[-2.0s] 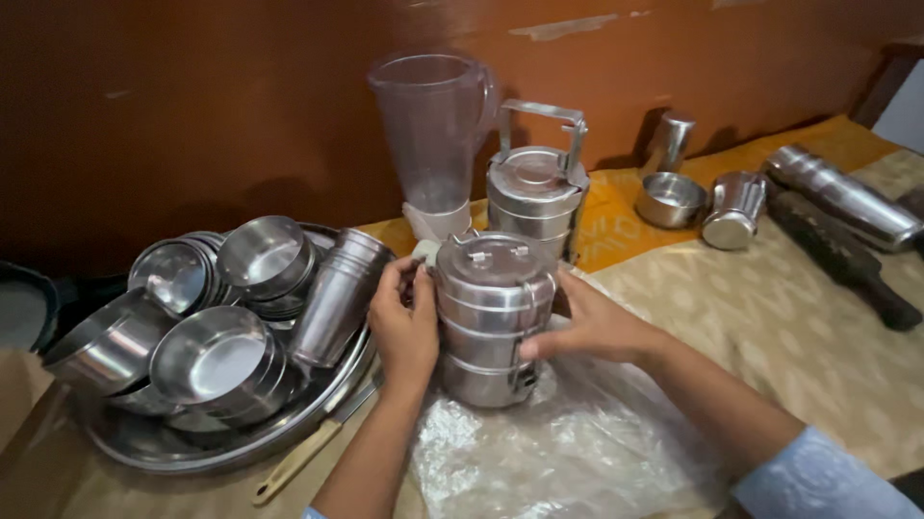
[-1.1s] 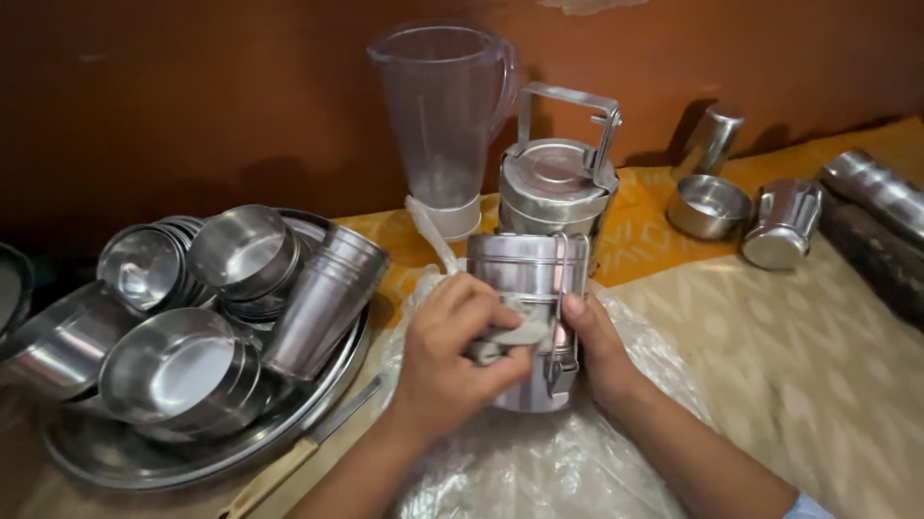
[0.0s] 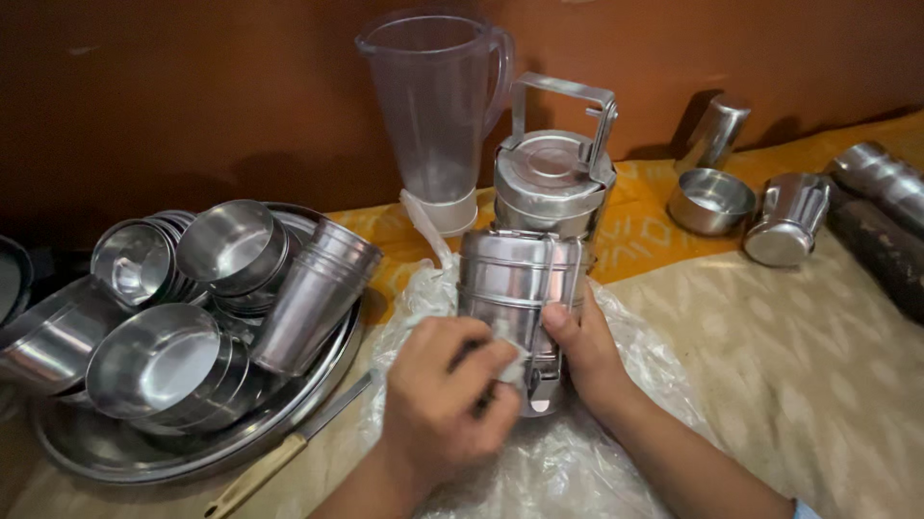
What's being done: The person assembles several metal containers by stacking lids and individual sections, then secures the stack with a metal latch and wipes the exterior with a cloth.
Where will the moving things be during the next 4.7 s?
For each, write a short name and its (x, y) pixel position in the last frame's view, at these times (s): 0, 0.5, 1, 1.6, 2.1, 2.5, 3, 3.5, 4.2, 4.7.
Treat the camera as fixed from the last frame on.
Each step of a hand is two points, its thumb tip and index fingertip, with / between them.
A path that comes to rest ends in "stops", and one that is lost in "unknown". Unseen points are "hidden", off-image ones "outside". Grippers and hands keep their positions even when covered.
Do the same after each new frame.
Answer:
steel tiffin with wire latch: (520, 317) (516, 324) (523, 316) (517, 318) (522, 315) (521, 313) (523, 314) (521, 319) (519, 330) outside
small pale wiping cloth: (502, 368) (485, 357) (492, 362) (433, 336) (452, 344) (492, 338) (462, 331) (472, 336) (435, 335) (700, 262)
left hand: (498, 377)/(502, 349) (494, 387)/(495, 359) (486, 379)/(487, 349) (435, 334)/(438, 317) (468, 351)/(464, 320) (484, 366)/(472, 340) (467, 347)/(458, 328) (484, 353)/(475, 337) (441, 304)/(441, 294) (754, 247)/(748, 230)
right hand: (556, 310)/(542, 268) (539, 322)/(541, 271) (555, 311)/(547, 270) (563, 308)/(539, 284) (553, 320)/(543, 271) (538, 324)/(542, 277) (541, 319)/(543, 275) (545, 325)/(541, 277) (544, 364)/(558, 259) (884, 283)/outside

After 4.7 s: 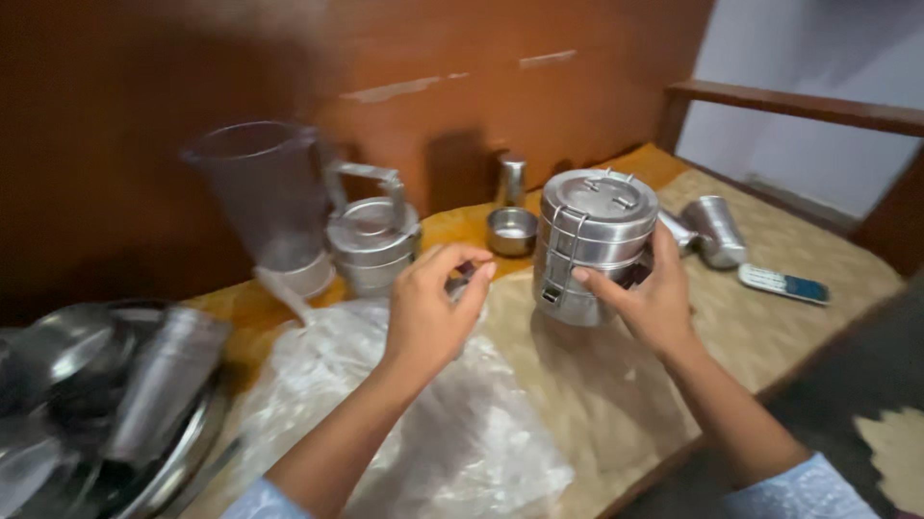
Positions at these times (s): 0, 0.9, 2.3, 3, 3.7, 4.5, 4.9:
steel tiffin with wire latch: (592, 248) (619, 242) (588, 247) stops
steel tiffin with tall handle: (374, 242) (374, 242) (377, 238) (363, 339) (377, 336) (385, 325) (364, 341)
small pale wiping cloth: (459, 288) (522, 340) (354, 369) (256, 324) (271, 309) (284, 362) (219, 460)
left hand: (487, 271)/(484, 260) (527, 282)/(520, 297) (361, 387)/(362, 350) (228, 295)/(220, 297) (279, 292)/(268, 299) (287, 360)/(268, 364) (336, 342)/(306, 284)
right hand: (578, 276)/(630, 209) (601, 270)/(664, 217) (362, 274)/(420, 207) (372, 375)/(406, 292) (390, 371)/(408, 304) (392, 358)/(410, 299) (386, 395)/(404, 310)

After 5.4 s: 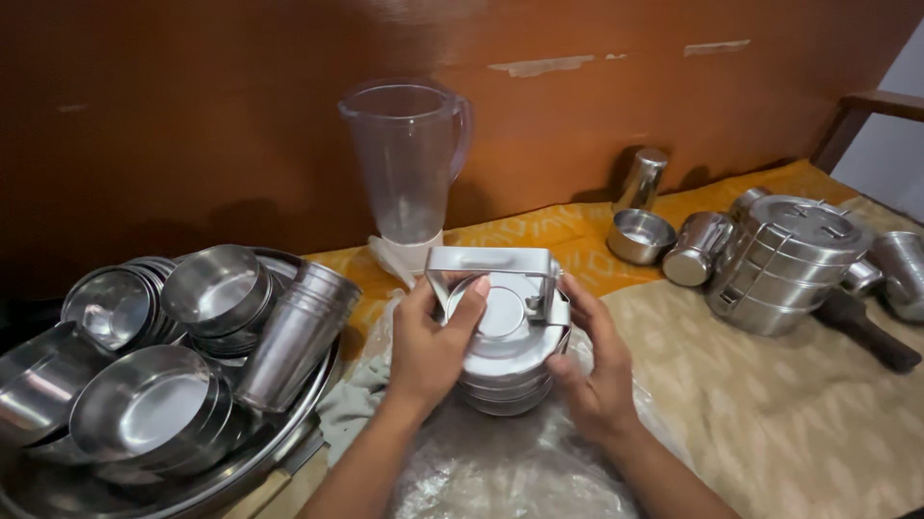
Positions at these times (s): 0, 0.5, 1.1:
steel tiffin with tall handle: (504, 334) (504, 331) (481, 335)
left hand: (483, 286)/(484, 278) (477, 280)/(484, 275) (457, 275)/(472, 251)
right hand: (554, 355)/(574, 279) (576, 284)/(563, 270) (513, 279)/(517, 258)

